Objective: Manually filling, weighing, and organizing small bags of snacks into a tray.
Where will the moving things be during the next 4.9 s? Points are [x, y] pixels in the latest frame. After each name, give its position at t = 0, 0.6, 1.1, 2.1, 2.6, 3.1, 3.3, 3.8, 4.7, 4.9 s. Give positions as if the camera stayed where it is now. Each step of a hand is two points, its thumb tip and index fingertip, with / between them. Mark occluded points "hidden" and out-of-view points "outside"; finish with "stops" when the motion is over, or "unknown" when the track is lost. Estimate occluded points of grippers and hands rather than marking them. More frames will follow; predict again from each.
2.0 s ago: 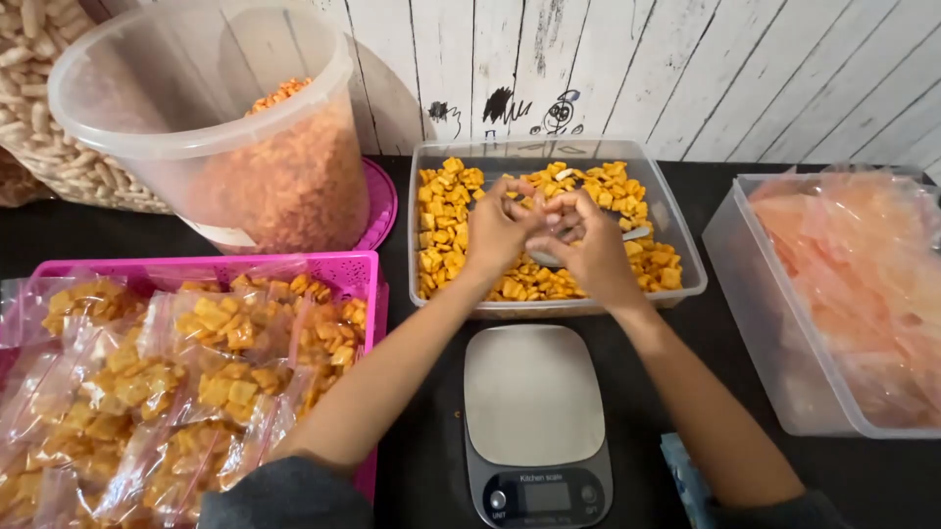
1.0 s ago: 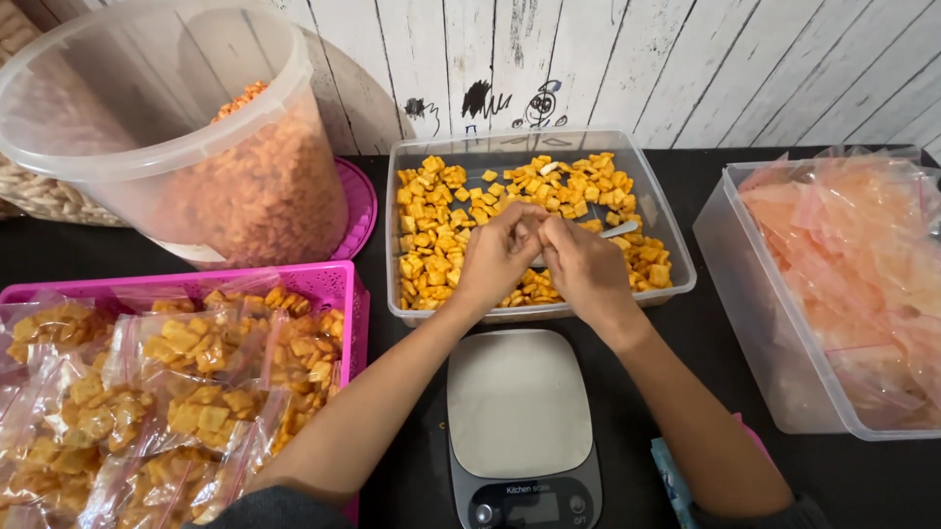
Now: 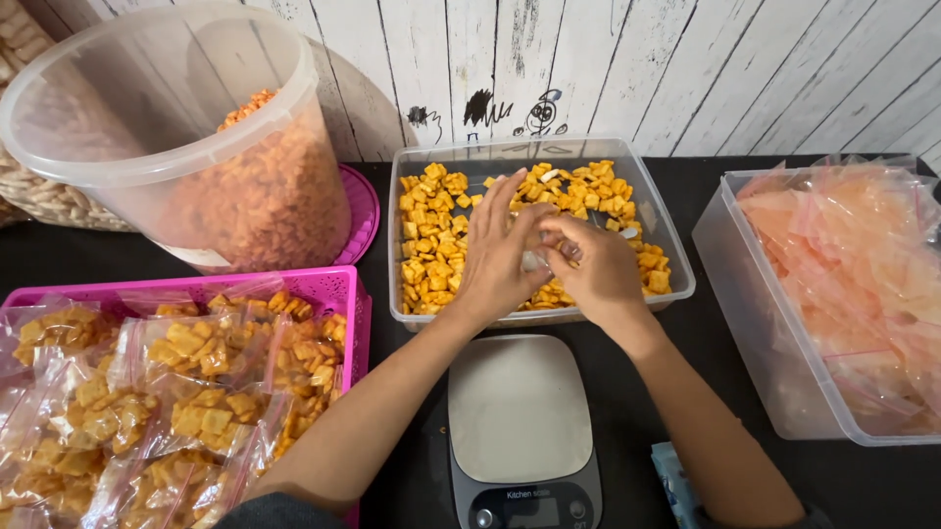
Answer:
metal spoon: [625, 234] [625, 234] [573, 250] [574, 228] [574, 241] [592, 215] [581, 222] [571, 214] [542, 224] [562, 220]
small clear zip bag: [535, 253] [530, 252] [512, 230] [480, 216] [481, 222] [501, 235] [515, 244] stops
left hand: [549, 263]/[554, 208] [553, 258]/[547, 226] [540, 233]/[520, 214] [498, 218]/[485, 204] [493, 220]/[484, 213] [519, 241]/[505, 217] [531, 258]/[517, 232] [526, 258]/[512, 234] [535, 251]/[520, 214] [534, 250]/[519, 221]
right hand: [543, 253]/[535, 227] [542, 247]/[542, 237] [612, 251]/[599, 241] [621, 201]/[611, 197] [615, 212]/[605, 205] [652, 193]/[648, 179] [630, 199]/[630, 188] [609, 188]/[615, 179] [554, 239]/[555, 226] [591, 226]/[598, 212]

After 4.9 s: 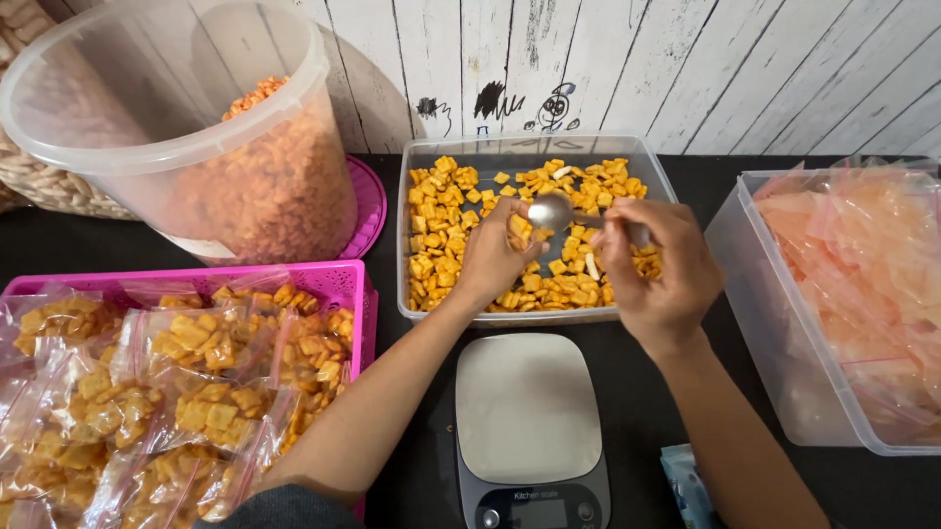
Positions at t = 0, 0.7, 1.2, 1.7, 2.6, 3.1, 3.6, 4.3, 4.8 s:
metal spoon: [581, 219] [632, 208] [576, 240] [624, 212] [613, 204] [577, 235] [638, 191] [604, 220] [581, 238]
small clear zip bag: [520, 235] [513, 229] [503, 222] [502, 222] [491, 216] [494, 217] [511, 227] [506, 234] [485, 221]
left hand: [544, 247]/[529, 218] [542, 228]/[526, 207] [531, 223]/[513, 197] [516, 227]/[505, 198] [517, 207]/[498, 186] [516, 211]/[500, 185] [522, 223]/[523, 195] [531, 214]/[524, 185] [504, 210]/[492, 173]
right hand: [607, 225]/[617, 211] [680, 196]/[682, 177] [604, 214]/[600, 204] [679, 185]/[681, 175] [650, 186]/[649, 182] [618, 214]/[620, 205] [701, 166]/[705, 161] [645, 191]/[643, 185] [627, 212]/[627, 200]

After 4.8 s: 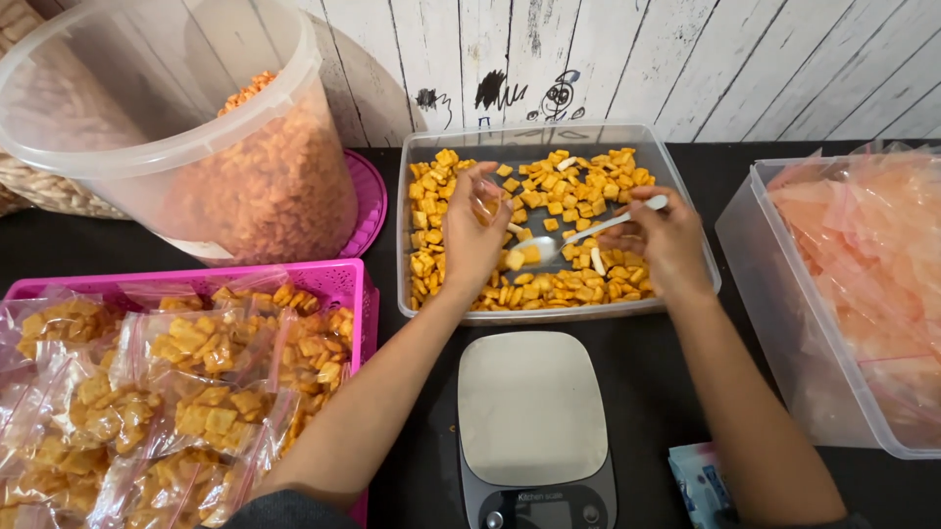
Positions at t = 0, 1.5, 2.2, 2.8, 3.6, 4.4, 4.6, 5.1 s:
metal spoon: [588, 232] [630, 219] [590, 233] stops
small clear zip bag: [488, 216] [529, 247] [554, 237] [547, 243] [566, 237] [540, 391] [523, 419] [520, 420]
left hand: [508, 204]/[496, 166] [539, 203]/[561, 189] [565, 215]/[574, 190] [557, 211]/[562, 204] [575, 212]/[572, 194] [530, 355]/[540, 339] [509, 386]/[518, 374] [503, 383]/[504, 355]
right hand: [636, 204]/[636, 192] [686, 191]/[699, 172] [575, 218]/[583, 209] [562, 230]/[568, 227] [583, 208]/[583, 198] [559, 363]/[554, 348] [545, 394]/[538, 381] [554, 375]/[549, 358]

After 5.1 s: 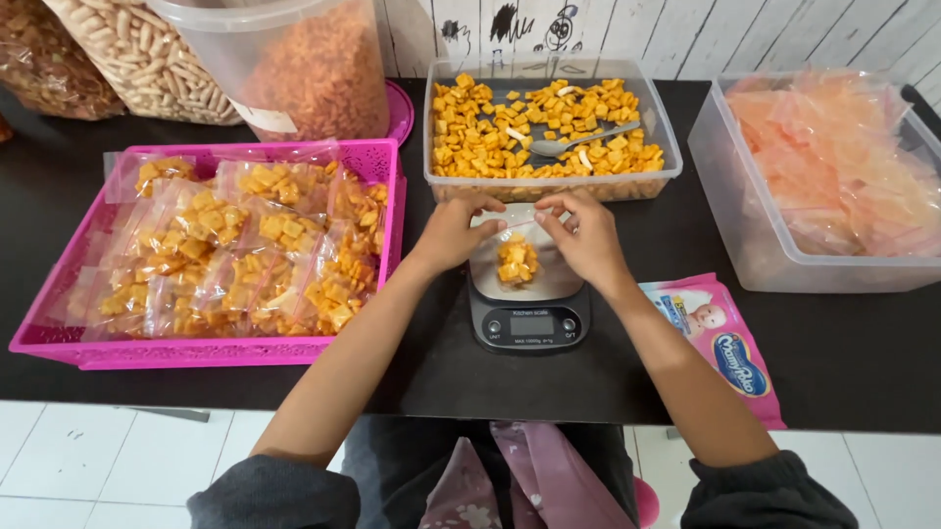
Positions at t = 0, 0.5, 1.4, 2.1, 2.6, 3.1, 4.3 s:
small clear zip bag: [516, 254] [514, 253] [494, 228] [337, 177] [331, 182] hidden hidden
left hand: [503, 224]/[505, 206] [499, 218]/[500, 201] [485, 212]/[488, 205] [319, 160]/[310, 144] [311, 182]/[301, 150] [417, 151]/[414, 115] [820, 207]/[834, 192]
right hand: [543, 215]/[540, 201] [551, 206]/[549, 196] [495, 209]/[500, 197] [338, 156]/[318, 134] [334, 172]/[327, 162] [439, 148]/[434, 134] [898, 184]/[888, 175]

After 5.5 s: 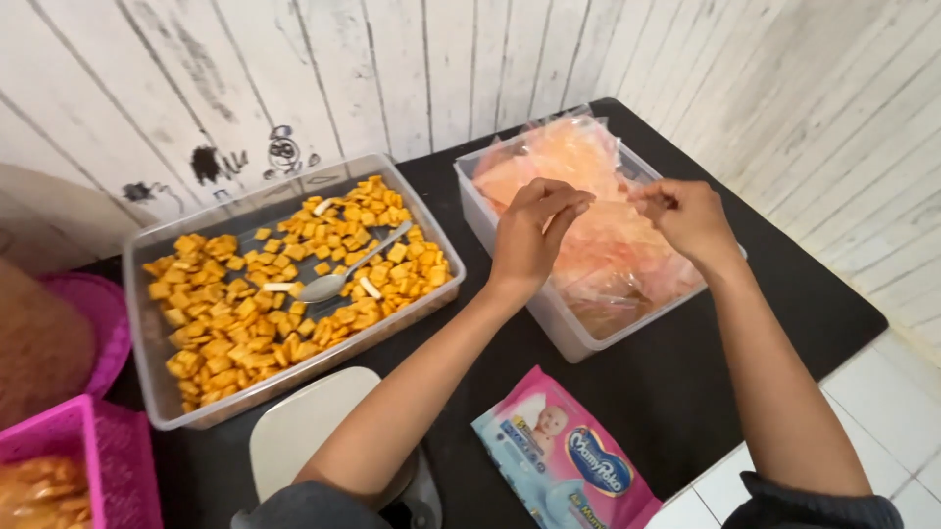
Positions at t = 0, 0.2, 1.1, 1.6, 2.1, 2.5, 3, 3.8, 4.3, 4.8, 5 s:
metal spoon: [354, 266] [354, 266] [354, 266] [354, 266] [354, 266] [354, 266] [354, 266] [354, 266] [347, 264] [252, 233] [253, 253]
small clear zip bag: [610, 223] [608, 222] [258, 251] [276, 280] [289, 287] [284, 293] [287, 303] [225, 300] [160, 301] [136, 303] [142, 303]
left hand: [585, 205]/[592, 197] [585, 199]/[588, 192] [234, 277]/[188, 255] [318, 312]/[291, 284] [278, 299]/[282, 292] [283, 304]/[284, 306] [300, 334]/[275, 262] [266, 289]/[232, 277] [199, 277]/[165, 274] [168, 270]/[131, 271] [179, 272]/[142, 270]
right hand: [641, 209]/[637, 199] [650, 227]/[644, 211] [299, 249]/[304, 244] [294, 295]/[307, 294] [311, 289]/[323, 281] [313, 300]/[297, 298] [315, 298]/[309, 287] [315, 255]/[311, 243] [385, 245]/[382, 246] [287, 197]/[277, 194] [261, 228]/[252, 231]

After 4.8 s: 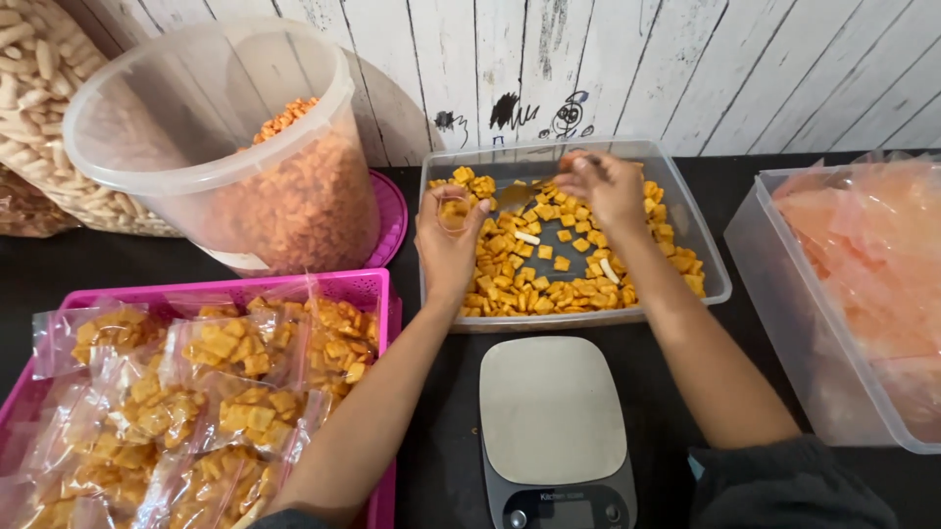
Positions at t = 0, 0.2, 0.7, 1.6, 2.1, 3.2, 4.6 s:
metal spoon: [541, 185] [530, 201] [600, 235] [610, 222] [587, 246] [637, 218] [719, 225]
small clear zip bag: [454, 215] [456, 216] [507, 237] [533, 251] [527, 254] [523, 249] [530, 253]
left hand: [488, 196]/[460, 187] [492, 200]/[464, 189] [526, 248]/[515, 224] [557, 277]/[542, 225] [547, 269]/[535, 238] [540, 262]/[524, 233] [563, 263]/[543, 230]
right hand: [584, 162]/[573, 156] [547, 182]/[534, 183] [627, 196]/[620, 192] [611, 201]/[612, 186] [581, 255]/[570, 235] [696, 188]/[690, 177] [672, 209]/[671, 180]

